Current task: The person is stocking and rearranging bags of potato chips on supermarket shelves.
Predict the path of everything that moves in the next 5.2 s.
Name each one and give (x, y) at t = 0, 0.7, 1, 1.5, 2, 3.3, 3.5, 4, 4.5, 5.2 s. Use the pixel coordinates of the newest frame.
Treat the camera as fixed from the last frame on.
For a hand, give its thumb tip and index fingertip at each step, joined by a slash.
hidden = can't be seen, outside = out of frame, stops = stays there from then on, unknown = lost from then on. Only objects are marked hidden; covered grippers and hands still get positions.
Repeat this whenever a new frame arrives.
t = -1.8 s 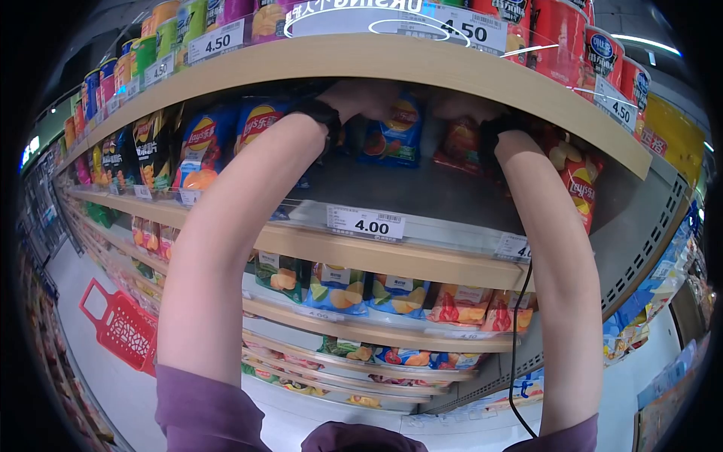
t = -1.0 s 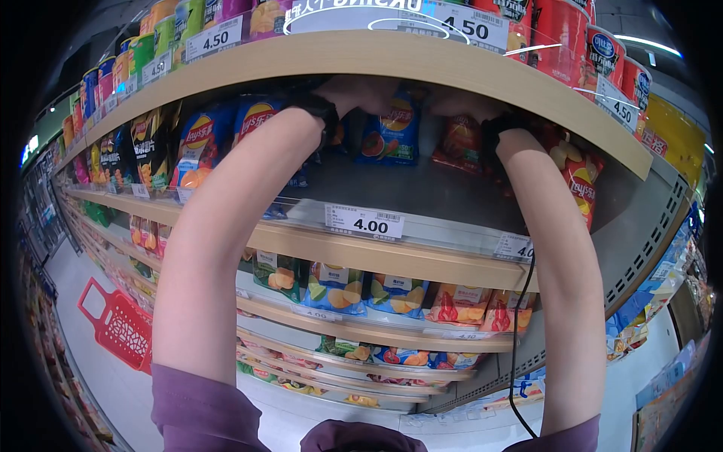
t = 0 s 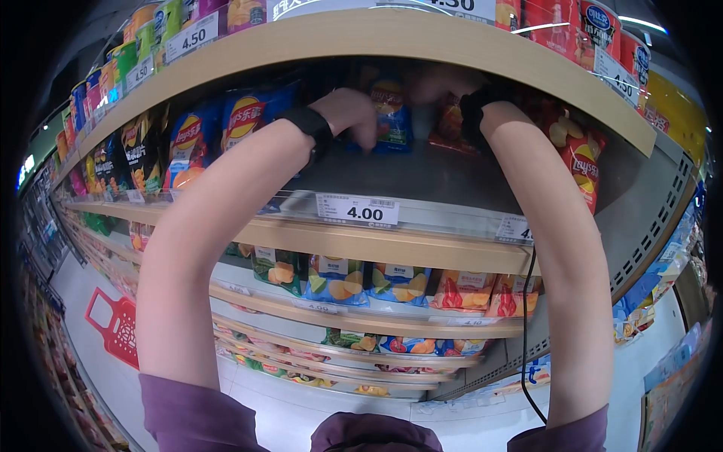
blue Lay's chip bag: (389, 115) (390, 112) (389, 113) (386, 116) (384, 114) (378, 109) (376, 112) (380, 135) (374, 135) (370, 126)
left hand: (363, 152)/(358, 134) (366, 154)/(361, 136) (369, 136)/(364, 122) (370, 123)/(365, 117) (346, 131)/(349, 119) (360, 124)/(361, 88) (366, 95)/(361, 65) (373, 140)/(348, 127) (341, 136)/(347, 122) (324, 116)/(343, 100)
right hand: (413, 101)/(396, 80) (410, 115)/(397, 96) (418, 110)/(400, 91) (409, 110)/(394, 92) (412, 92)/(402, 76) (409, 64)/(406, 42) (402, 79)/(395, 65) (395, 122)/(402, 116) (386, 123)/(390, 109) (396, 162)/(402, 130)

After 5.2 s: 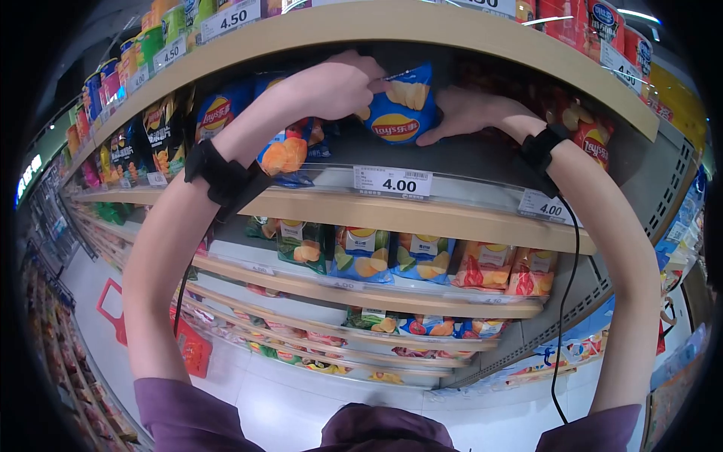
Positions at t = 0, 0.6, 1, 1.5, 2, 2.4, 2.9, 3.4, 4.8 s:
blue Lay's chip bag: (400, 107) (406, 137) (395, 133) (378, 123) (377, 114) (394, 97) (406, 98) (405, 93) (400, 95)
blue Lay's chip bag: hidden (389, 95) (403, 86) (415, 85) (420, 86) hidden hidden hidden hidden
left hand: (358, 97)/(374, 83) (370, 127)/(369, 126) (359, 105)/(373, 101) (363, 90)/(364, 85) (379, 69)/(384, 56) (392, 64)/(394, 56) (393, 103)/(386, 84) (384, 123)/(381, 99) (409, 264)/(412, 232)
right hand: (424, 141)/(428, 113) (397, 102)/(392, 85) (412, 70)/(413, 48) (409, 57)/(418, 41) (409, 56)/(422, 38) (427, 71)/(429, 47) (424, 66)/(433, 47) (424, 72)/(424, 61) (430, 109)/(440, 95)

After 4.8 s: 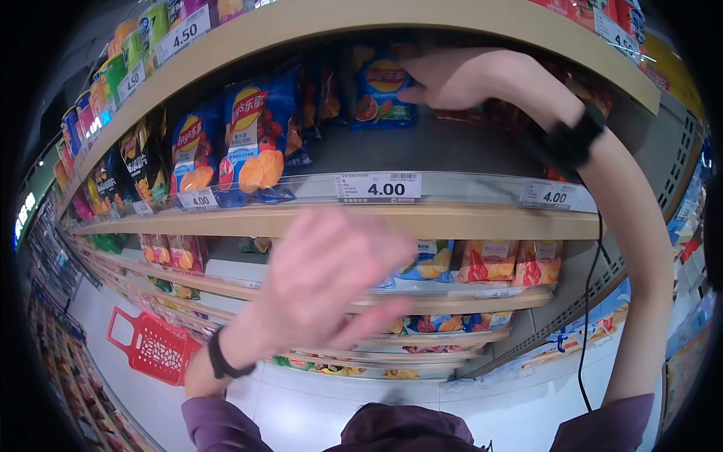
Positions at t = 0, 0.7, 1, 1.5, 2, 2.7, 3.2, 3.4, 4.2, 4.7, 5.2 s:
blue Lay's chip bag: (382, 87) (402, 84) hidden hidden hidden hidden hidden hidden hidden hidden hidden
left hand: (401, 286)/(400, 249) outside outside outside outside outside (193, 450)/outside (182, 450)/outside (136, 377)/(138, 375) (149, 366)/(150, 364) (148, 367)/(148, 362)
right hand: (411, 99)/(421, 83) (407, 392)/(410, 383) (455, 423)/(459, 418) (372, 411)/(377, 409) (279, 425)/(282, 421) (239, 377)/(245, 375) (162, 379)/(165, 379) (178, 376)/(182, 376) (164, 374)/(167, 375) (192, 370)/(196, 370) (197, 379)/(199, 380)

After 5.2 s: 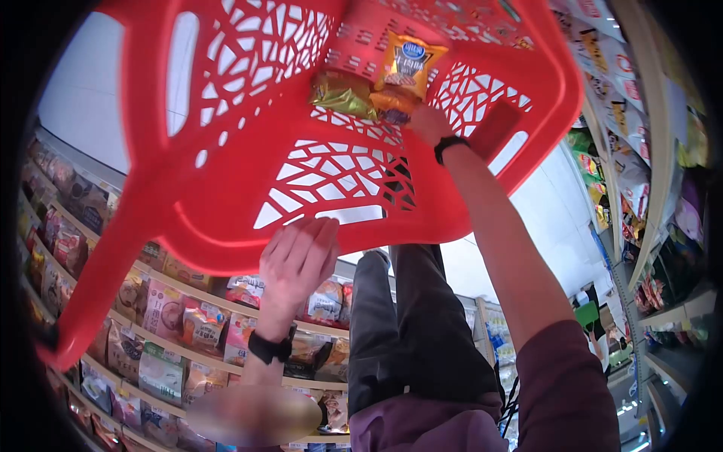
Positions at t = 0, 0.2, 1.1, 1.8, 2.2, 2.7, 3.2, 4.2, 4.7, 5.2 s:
orange Copico beef chip bag: (395, 107) (398, 119) (478, 283) hidden hidden hidden outside outside outside outside
left hand: (323, 233)/(330, 221) (328, 229)/(324, 215) (238, 306)/(241, 297) unknown
right hand: (413, 120)/(415, 118) (420, 148)/(422, 149) (481, 317)/(485, 304) unknown

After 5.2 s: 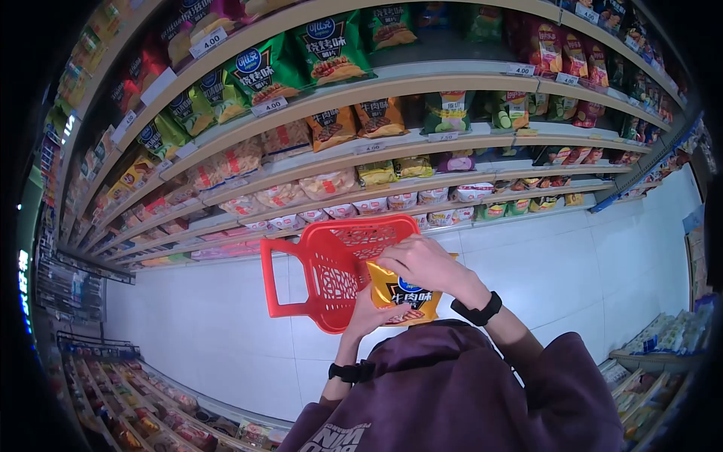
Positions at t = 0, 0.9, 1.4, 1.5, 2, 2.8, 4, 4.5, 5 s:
red shopping basket: (350, 269) (350, 269) (350, 269) (350, 269) (350, 269) (350, 269) (358, 272) (335, 285) (310, 299)
orange Copico beef chip bag: (403, 292) (421, 247) (410, 253) (409, 253) (409, 235) (406, 243) (467, 241) (459, 242) (444, 244)
left hand: (408, 306)/(397, 284) (407, 244)/(407, 242) (409, 259)/(400, 250) (406, 259)/(398, 251) (407, 248)/(389, 233) (407, 263)/(391, 239) (271, 302)/(259, 294) (265, 341)/(253, 336) (287, 375)/(256, 372)
right hand: (386, 264)/(388, 259) (438, 245)/(440, 228) (424, 250)/(427, 235) (423, 250)/(426, 235) (404, 269)/(414, 230) (418, 264)/(417, 232) (469, 253)/(474, 235) (463, 254)/(466, 235) (448, 254)/(451, 236)

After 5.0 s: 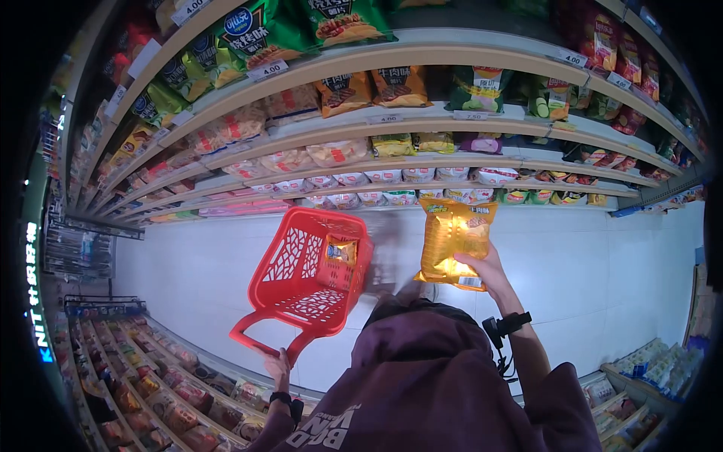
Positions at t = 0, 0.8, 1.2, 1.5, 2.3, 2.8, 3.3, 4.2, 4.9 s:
red shopping basket: (311, 271) (295, 285) (292, 280) (282, 280) (281, 267) (279, 275) (266, 263) (269, 237) (264, 233)
orange Copico beef chip bag: (455, 242) (438, 241) (443, 245) (424, 236) (428, 239) (432, 232) (368, 184) (353, 159) (335, 160)
left hand: (280, 350)/(249, 346) (312, 331)/(299, 327) (306, 304)/(295, 303) (294, 276)/(288, 278) (297, 259)/(281, 262) (290, 266)/(281, 271) (284, 253)/(277, 253) (307, 241)/(296, 238) (323, 176)/(323, 176)
right hand: (458, 256)/(465, 233) (441, 256)/(448, 231) (445, 259)/(452, 235) (428, 252)/(434, 225) (431, 258)/(439, 227) (434, 248)/(444, 221) (367, 196)/(380, 172) (352, 172)/(367, 150) (335, 175)/(351, 154)

